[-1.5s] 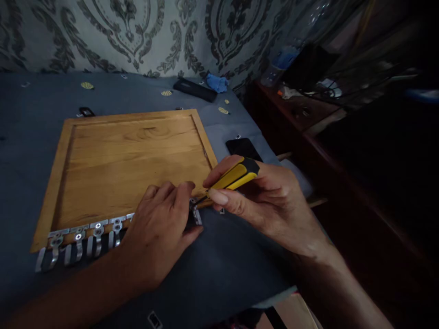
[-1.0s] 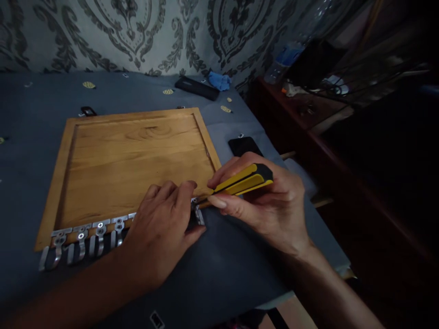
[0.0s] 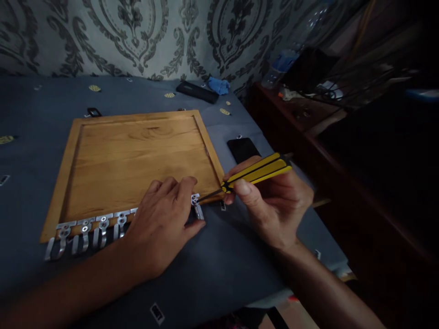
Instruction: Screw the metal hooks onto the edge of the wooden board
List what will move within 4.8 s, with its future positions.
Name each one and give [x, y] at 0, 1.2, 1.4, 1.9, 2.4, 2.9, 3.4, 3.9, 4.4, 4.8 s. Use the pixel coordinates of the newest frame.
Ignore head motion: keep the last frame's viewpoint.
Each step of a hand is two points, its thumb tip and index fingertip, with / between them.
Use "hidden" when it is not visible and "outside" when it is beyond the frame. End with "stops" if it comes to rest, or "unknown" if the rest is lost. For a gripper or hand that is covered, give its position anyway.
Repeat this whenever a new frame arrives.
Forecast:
yellow and black screwdriver: [247, 177] [240, 184] [240, 182] [251, 176] [238, 179] [218, 169] [248, 172] [238, 176] [238, 183] [235, 181]
right hand: [232, 181]/[236, 182] [218, 194]/[223, 185] [221, 189]/[221, 181] [239, 179]/[233, 173] [222, 184]/[223, 183] [208, 179]/[204, 171] [231, 174]/[243, 175] [218, 181]/[231, 183] [212, 191]/[232, 190] [209, 190]/[225, 184]

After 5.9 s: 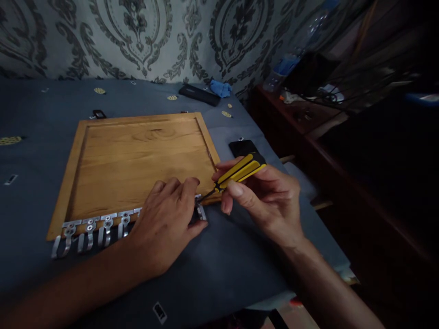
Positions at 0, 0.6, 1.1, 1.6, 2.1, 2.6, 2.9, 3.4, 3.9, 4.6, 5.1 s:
yellow and black screwdriver: [235, 176] [241, 175] [237, 186] [236, 182] [245, 180] [241, 186] [240, 183] [250, 179] [241, 183] [238, 183] [231, 176]
right hand: [222, 183]/[221, 173] [227, 178]/[232, 173] [211, 196]/[229, 186] [212, 191]/[230, 187] [223, 186]/[238, 183] [214, 201]/[220, 191] [215, 196]/[225, 191] [226, 181]/[234, 196] [209, 193]/[226, 196] [207, 193]/[221, 187] [212, 187]/[217, 179]

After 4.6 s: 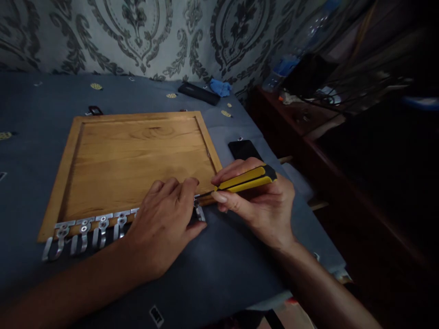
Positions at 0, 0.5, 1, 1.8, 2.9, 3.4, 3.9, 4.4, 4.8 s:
yellow and black screwdriver: [239, 184] [232, 176] [250, 175] [241, 181] [243, 181] [244, 186] [246, 180] [238, 181] [236, 182]
right hand: [207, 194]/[222, 188] [212, 188]/[218, 180] [226, 183]/[232, 172] [217, 191]/[227, 190] [214, 195]/[226, 192] [208, 198]/[228, 197] [217, 186]/[231, 191] [213, 190]/[214, 184] [204, 192]/[220, 196]

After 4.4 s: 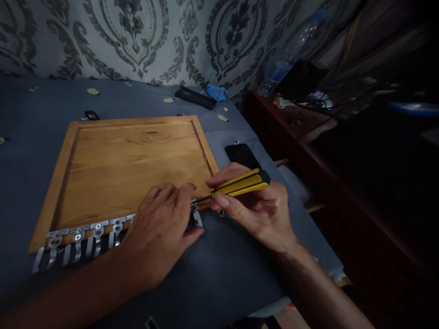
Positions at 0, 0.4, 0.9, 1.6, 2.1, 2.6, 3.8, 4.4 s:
yellow and black screwdriver: [234, 187] [232, 188] [240, 187] [239, 183] [229, 181] stops
left hand: [192, 221]/[196, 197] [192, 220]/[196, 194] [191, 220]/[196, 196] [193, 220]/[196, 198] [191, 219]/[193, 193] [176, 231]/[171, 197] [167, 229]/[168, 198] [183, 234]/[186, 201]
right hand: [209, 196]/[210, 190] [201, 198]/[216, 202] [207, 194]/[222, 201] [210, 190]/[225, 200] [207, 184]/[217, 194] [206, 182]/[215, 194] [208, 185]/[216, 193] [210, 185]/[217, 190]

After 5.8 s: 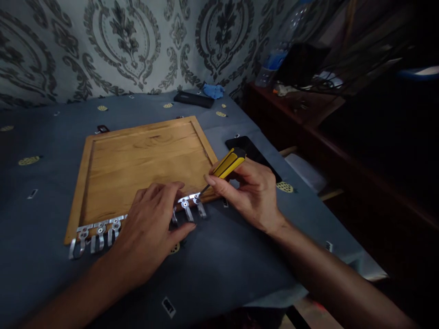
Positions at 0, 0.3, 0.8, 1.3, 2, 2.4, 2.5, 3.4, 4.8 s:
yellow and black screwdriver: [224, 170] [224, 170] [230, 168] [206, 177] [190, 174] [188, 178] [191, 178] [210, 178] [200, 180]
right hand: [205, 176]/[214, 181] [205, 177]/[216, 183] [203, 175]/[214, 182] [183, 185]/[200, 193] [177, 187]/[171, 176] [169, 194]/[178, 191] [170, 192]/[181, 190] [192, 185]/[195, 187] [176, 184]/[196, 196]

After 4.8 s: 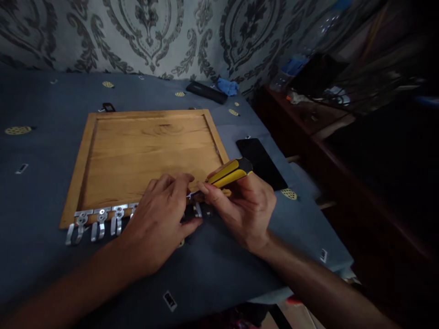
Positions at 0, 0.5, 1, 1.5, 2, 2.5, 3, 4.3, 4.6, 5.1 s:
yellow and black screwdriver: [224, 177] [220, 174] [247, 167] [231, 172] [226, 172] [209, 180] hidden [237, 181] [233, 182] [216, 184]
left hand: [192, 214]/[195, 185] [191, 215]/[194, 184] [192, 215]/[193, 184] [192, 215]/[193, 184] [191, 214]/[194, 186] [195, 213]/[193, 195] [198, 212]/[194, 194] [192, 215]/[193, 192] [192, 214]/[194, 191] [192, 216]/[193, 194]
right hand: [198, 178]/[216, 193] [198, 183]/[211, 187] [230, 174]/[231, 162] [217, 178]/[220, 175] [212, 175]/[211, 168] [223, 115]/[222, 172] [190, 128]/[213, 182] unknown

